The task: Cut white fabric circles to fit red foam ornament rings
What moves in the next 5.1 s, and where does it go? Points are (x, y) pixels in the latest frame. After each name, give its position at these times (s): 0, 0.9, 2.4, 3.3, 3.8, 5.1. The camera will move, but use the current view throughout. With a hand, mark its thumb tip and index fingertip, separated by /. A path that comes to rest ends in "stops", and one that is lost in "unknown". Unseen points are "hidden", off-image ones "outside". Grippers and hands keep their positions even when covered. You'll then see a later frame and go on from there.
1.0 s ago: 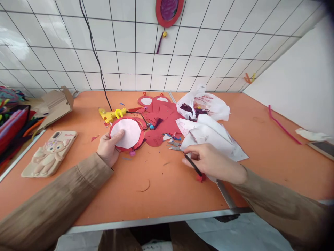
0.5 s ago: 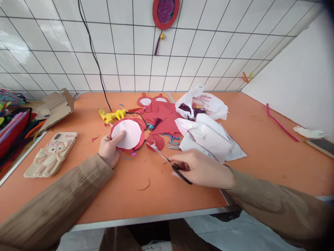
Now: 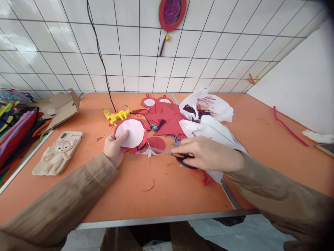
black-handled scissors: (173, 155) (166, 165) stops
red and white ornament with yellow loop and purple tassel: (130, 133) (132, 135) (146, 136) (144, 137) (131, 126) (137, 138)
left hand: (131, 131)/(130, 129) (134, 132)/(132, 131) (123, 125)/(141, 134) (145, 140)/(142, 139) (136, 132)/(132, 131) (138, 133)/(136, 134)
right hand: (184, 159)/(188, 165) (150, 154)/(149, 154) (150, 131)/(161, 134) (153, 129)/(161, 137) (150, 137)/(139, 148) (154, 136)/(152, 137)

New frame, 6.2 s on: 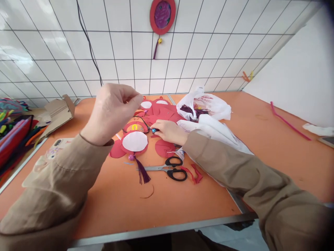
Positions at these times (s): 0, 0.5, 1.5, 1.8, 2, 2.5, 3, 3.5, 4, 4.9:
small blue bell: (154, 130) (156, 130) (155, 132) (155, 132) (155, 130) (157, 125) (161, 114) (181, 114) (197, 114) (197, 114)
right hand: (155, 132)/(151, 130) (157, 132)/(155, 130) (154, 136)/(155, 131) (152, 137)/(155, 131) (151, 136)/(155, 129) (157, 122)/(157, 125) (160, 114)/(162, 115) (203, 103)/(202, 100) (165, 148)/(156, 148) (166, 131)/(162, 133)

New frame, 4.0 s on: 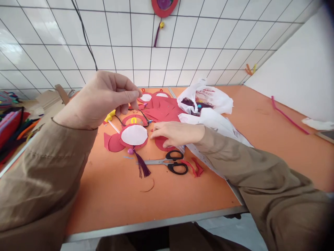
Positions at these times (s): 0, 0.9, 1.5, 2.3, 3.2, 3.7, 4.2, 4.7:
red and white ornament with yellow loop and purple tassel: (134, 135) (134, 135) (134, 134) (128, 136) (124, 137) stops
red foam ring: (134, 121) (134, 121) (134, 121) (134, 121) (146, 126) (152, 130) (152, 132) (151, 135)
left hand: (139, 95)/(136, 103) (130, 126)/(129, 125) (128, 122)/(131, 122) (123, 124)/(121, 121) (118, 125)/(119, 122) stops
right hand: (165, 142)/(156, 142) (166, 125)/(161, 127) (165, 113)/(162, 113) (170, 128)/(164, 128) (151, 137)/(148, 137) (154, 138)/(153, 138) (158, 139)/(157, 138) (155, 144)/(157, 142)

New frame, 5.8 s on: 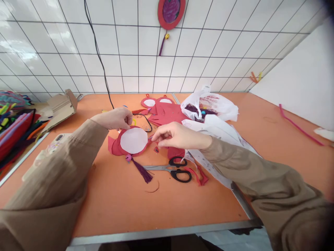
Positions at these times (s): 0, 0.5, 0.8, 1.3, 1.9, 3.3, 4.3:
red foam ring: (151, 134) (160, 120) (159, 120) (157, 123) (154, 129) (148, 126) (152, 127)
left hand: (127, 129)/(128, 127) (144, 130)/(146, 121) (156, 122)/(155, 111) (155, 119)/(152, 125) (154, 117)/(149, 123) (143, 120)/(141, 124) (134, 135)/(134, 130)
right hand: (157, 146)/(152, 144) (163, 121)/(161, 115) (165, 118)/(164, 111) (173, 103)/(169, 107) (162, 117)/(164, 122) (158, 123)/(164, 128) (158, 125)/(167, 127)

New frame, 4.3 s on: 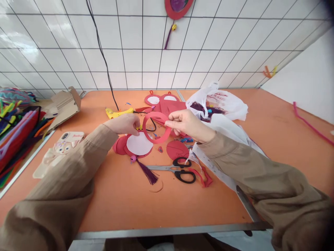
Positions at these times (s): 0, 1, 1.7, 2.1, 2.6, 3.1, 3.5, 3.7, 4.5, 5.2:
red and white ornament with yellow loop and purple tassel: (139, 144) (138, 140) (140, 137) stops
red foam ring: (157, 128) (157, 124) (163, 123) (162, 119) (142, 130) (140, 133) (144, 130) (147, 131) (159, 127) (156, 121)
left hand: (138, 133)/(138, 129) (136, 131)/(139, 126) (149, 112)/(142, 116) (163, 94)/(168, 114) (149, 123)/(146, 121) (143, 126)/(140, 126) (147, 124)/(144, 127) (150, 121)/(145, 127) (148, 117)/(148, 119) (147, 117)/(144, 120)
right hand: (163, 125)/(172, 127) (165, 121)/(174, 125) (168, 118)/(176, 122) (173, 114)/(182, 119) (164, 125)/(169, 129) (163, 129)/(166, 133) (160, 129)/(157, 125) (158, 128)/(165, 131) (173, 120)/(167, 124) (173, 108)/(167, 114)

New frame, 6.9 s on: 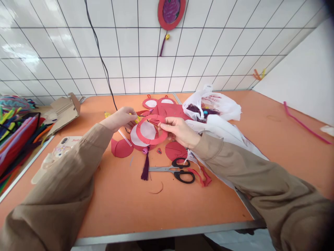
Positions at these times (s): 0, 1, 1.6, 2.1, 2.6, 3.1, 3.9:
red and white ornament with yellow loop and purple tassel: (142, 135) (153, 128) (153, 126) stops
red foam ring: (152, 130) (153, 128) (152, 126) stops
left hand: (139, 119)/(137, 118) (150, 129)/(146, 125) (152, 122)/(145, 124) (154, 117)/(148, 123) (153, 127)/(150, 126) stops
right hand: (158, 125)/(159, 128) (159, 124)/(166, 129) (160, 124)/(161, 115) (160, 122)/(169, 127) (165, 115)/(168, 126) (162, 121)/(169, 128) (163, 120)/(169, 127)

